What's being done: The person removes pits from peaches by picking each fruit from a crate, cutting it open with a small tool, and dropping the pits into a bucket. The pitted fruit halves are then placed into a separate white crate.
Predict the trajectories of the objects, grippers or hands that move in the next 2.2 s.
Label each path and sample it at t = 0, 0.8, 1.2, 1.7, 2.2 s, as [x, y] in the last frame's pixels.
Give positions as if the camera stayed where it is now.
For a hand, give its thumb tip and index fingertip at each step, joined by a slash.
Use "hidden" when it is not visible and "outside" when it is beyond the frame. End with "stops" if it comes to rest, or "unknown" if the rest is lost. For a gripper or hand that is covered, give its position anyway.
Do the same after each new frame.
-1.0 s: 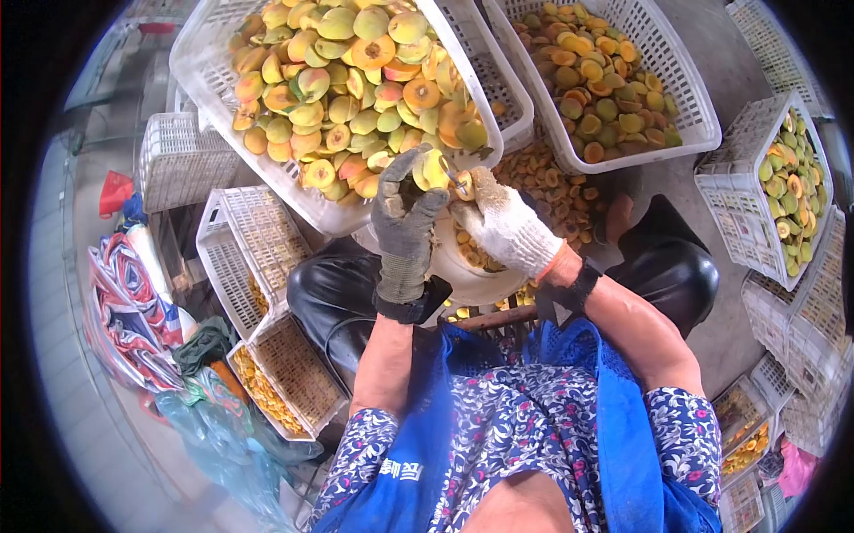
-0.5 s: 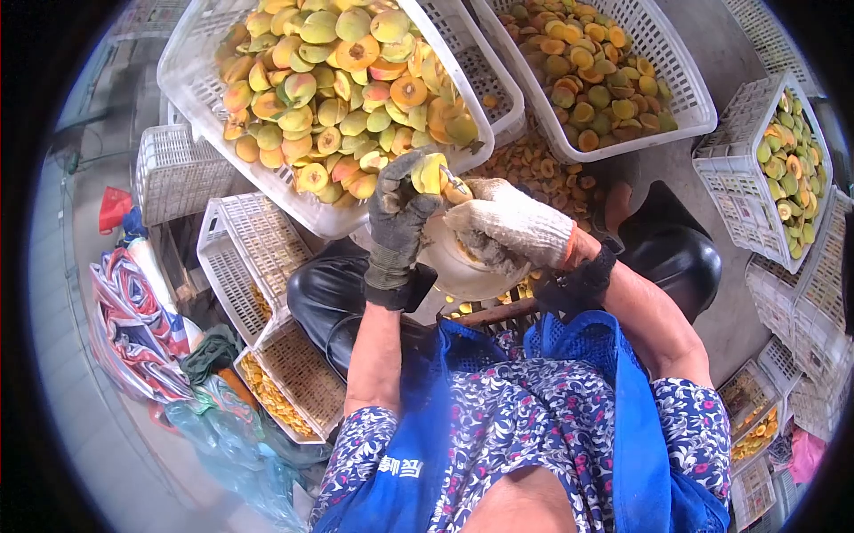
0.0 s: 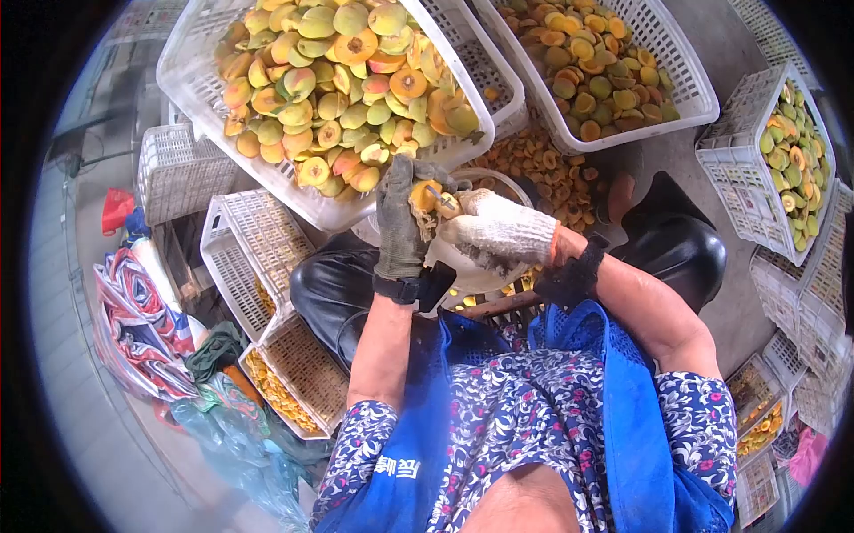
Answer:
yellow peach half: [424, 197] [377, 148] hidden hidden hidden
small pitting tool: [447, 204] [491, 212] [513, 156] [505, 144] [452, 126]
green-orange peach half: [462, 120] [462, 120] [458, 122] [454, 125] [426, 149]
left hand: [395, 157]/[428, 171] [315, 169]/[359, 137] [467, 135]/[463, 110] [459, 135]/[435, 109] [423, 170]/[405, 135]
right hand: [454, 230]/[451, 232] [502, 223]/[505, 221] [529, 177]/[530, 172] [522, 166]/[527, 160] [435, 166]/[440, 131]

